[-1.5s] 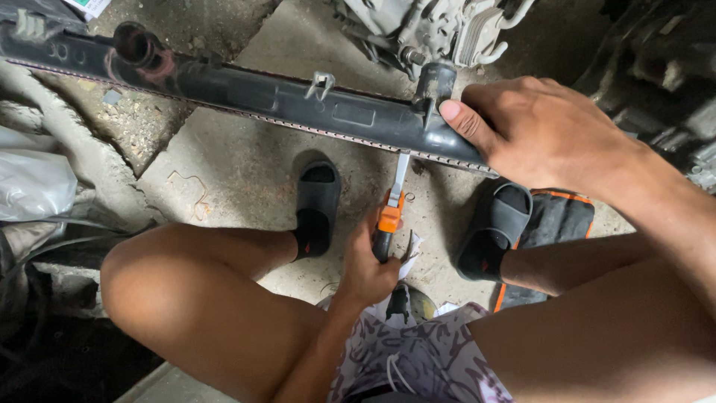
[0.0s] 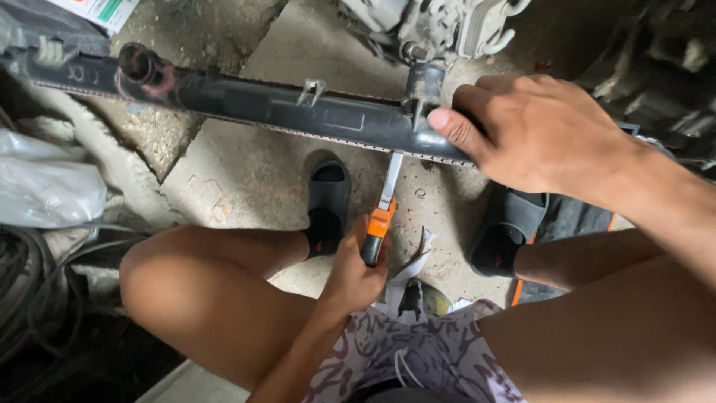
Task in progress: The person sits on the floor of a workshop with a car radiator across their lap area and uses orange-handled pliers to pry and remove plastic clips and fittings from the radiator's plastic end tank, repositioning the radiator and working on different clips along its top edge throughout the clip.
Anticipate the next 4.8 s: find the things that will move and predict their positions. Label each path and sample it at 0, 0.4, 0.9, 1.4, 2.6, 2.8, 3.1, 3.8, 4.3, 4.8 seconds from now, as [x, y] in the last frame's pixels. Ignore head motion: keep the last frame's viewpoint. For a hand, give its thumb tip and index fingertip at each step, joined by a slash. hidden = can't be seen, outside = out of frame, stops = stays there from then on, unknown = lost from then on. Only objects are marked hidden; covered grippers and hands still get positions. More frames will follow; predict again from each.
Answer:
orange-handled pliers: [379, 222] [390, 219] [363, 223] [43, 11] [433, 218] [436, 213] [436, 204] [436, 207] [431, 210] [431, 212]
car radiator with black plastic tank: [280, 106] [290, 106] [300, 79] [316, 79] [317, 83] stops
left hand: [377, 256]/[383, 234] [388, 267]/[394, 214] [367, 271]/[365, 216] [105, 32]/[73, 7] [435, 246]/[429, 175] [436, 241]/[433, 165] [438, 234]/[431, 158] [440, 231]/[434, 186] [447, 252]/[436, 196] [451, 253]/[432, 190]
right hand: [443, 124]/[469, 127] [437, 137]/[488, 104] [453, 96]/[503, 73] [460, 82]/[497, 75] [446, 88]/[486, 88] [443, 89]/[483, 91] [442, 89]/[480, 93] stops

